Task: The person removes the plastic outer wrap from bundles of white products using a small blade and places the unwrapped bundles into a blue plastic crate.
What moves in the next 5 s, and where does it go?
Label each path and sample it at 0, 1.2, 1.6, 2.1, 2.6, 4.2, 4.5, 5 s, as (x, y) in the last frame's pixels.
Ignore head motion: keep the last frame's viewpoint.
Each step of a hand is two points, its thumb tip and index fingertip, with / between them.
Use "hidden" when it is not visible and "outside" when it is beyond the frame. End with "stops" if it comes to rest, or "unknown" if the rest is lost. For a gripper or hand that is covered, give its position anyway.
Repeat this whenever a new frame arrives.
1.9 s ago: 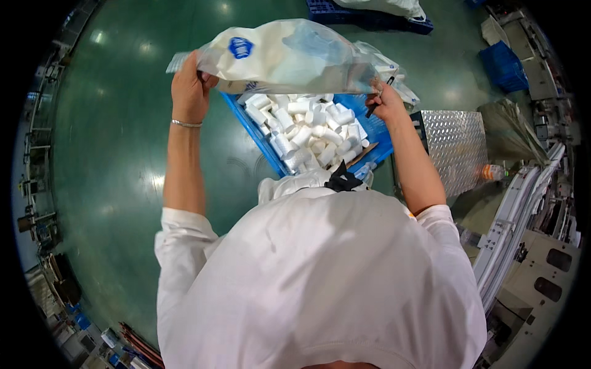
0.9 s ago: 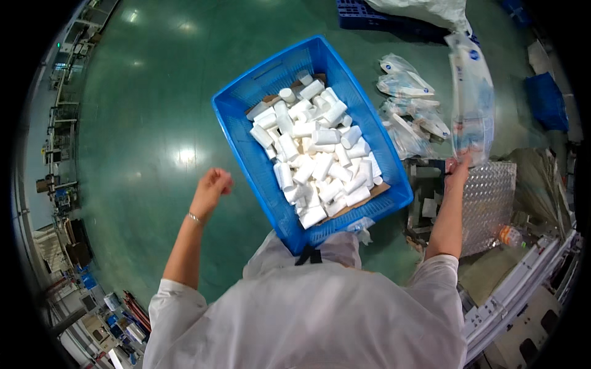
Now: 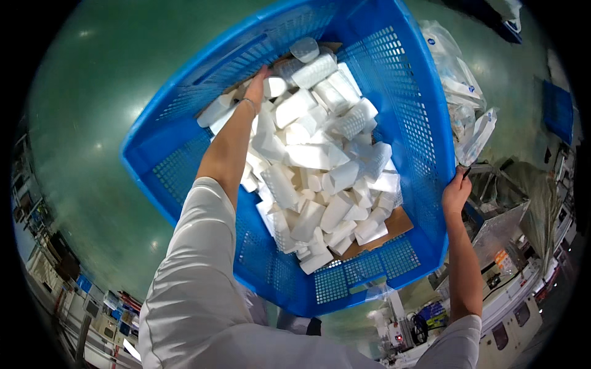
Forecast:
printed plastic tissue roll pack: hidden (239, 103) (239, 103) (236, 101) (277, 297) outside outside outside
small black-handled knife: (466, 172) (470, 181) (474, 182) (472, 182) (462, 157) hidden hidden outside
left hand: (269, 67)/(280, 73) (233, 124)/(220, 126) (220, 118)/(216, 114) (218, 117)/(215, 118) (282, 327)/(281, 329) unknown
right hand: (461, 167)/(453, 177) (463, 172)/(457, 178) (468, 175)/(460, 185) (465, 174)/(459, 179) (458, 154)/(454, 157) outside unknown

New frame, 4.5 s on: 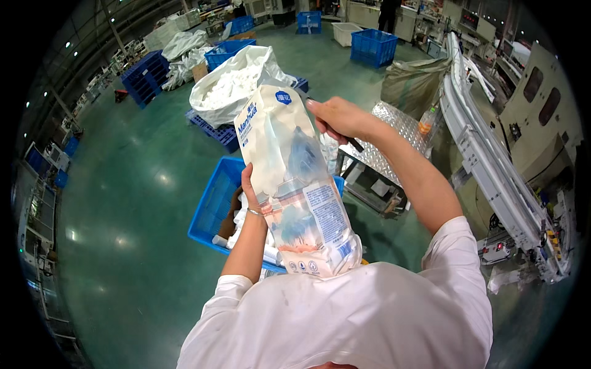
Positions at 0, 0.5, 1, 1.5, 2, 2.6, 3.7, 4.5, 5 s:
printed plastic tissue roll pack: (294, 180) (278, 197) (284, 195) (283, 204) (276, 193) (286, 193) (264, 244) (267, 233) (275, 257)
small black-handled knife: (334, 126) (377, 246) (298, 144) (303, 157) (287, 166) (334, 163) (292, 229) (296, 202) (272, 211)
left hand: (250, 165)/(269, 152) (232, 185)/(249, 170) (235, 182)/(252, 167) (235, 188)/(242, 177) (290, 213)/(286, 202) (261, 229)/(253, 232) (231, 202)/(243, 202) (195, 214)/(205, 225) (241, 237)/(255, 230)
right hand: (309, 104)/(326, 131) (357, 247)/(383, 251) (292, 172)/(302, 155) (305, 176)/(310, 176) (298, 186)/(298, 177) (331, 177)/(330, 162) (294, 245)/(299, 241) (295, 229)/(306, 224) (274, 247)/(274, 229)

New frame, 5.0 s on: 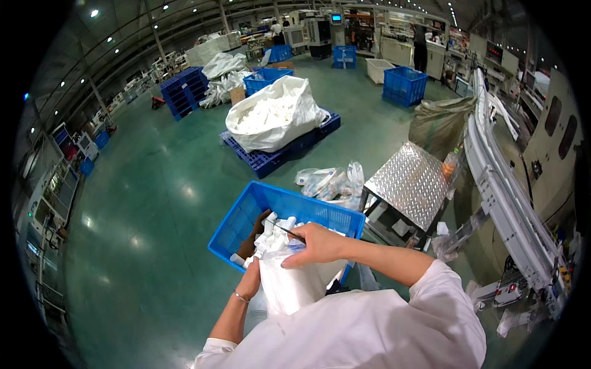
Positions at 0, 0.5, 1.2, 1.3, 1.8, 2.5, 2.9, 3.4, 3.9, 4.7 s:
printed plastic tissue roll pack: (288, 277) (287, 275) (296, 268) (300, 261) (297, 262) (247, 214) (256, 212) (256, 197) (322, 261) (343, 201)
small black-handled knife: (292, 234) (299, 233) (297, 253) (310, 243) (286, 225) (273, 202) (321, 211) (334, 208) (361, 271) hidden
left hand: (260, 256)/(274, 252) (278, 266)/(272, 266) (281, 255)/(274, 260) (286, 262)/(277, 259) (274, 240)/(269, 242) (236, 259)/(249, 255) (199, 241)/(199, 244) (183, 219)/(189, 224) (264, 326)/(260, 328) (272, 338)/(271, 335)
right hand: (289, 266)/(292, 251) (295, 264)/(299, 251) (302, 277)/(309, 252) (310, 258)/(313, 245) (285, 237)/(279, 229) (244, 164)/(229, 169) (305, 187)/(306, 195) (322, 201)/(326, 211) (354, 254)/(352, 259) (368, 302)/(368, 302)

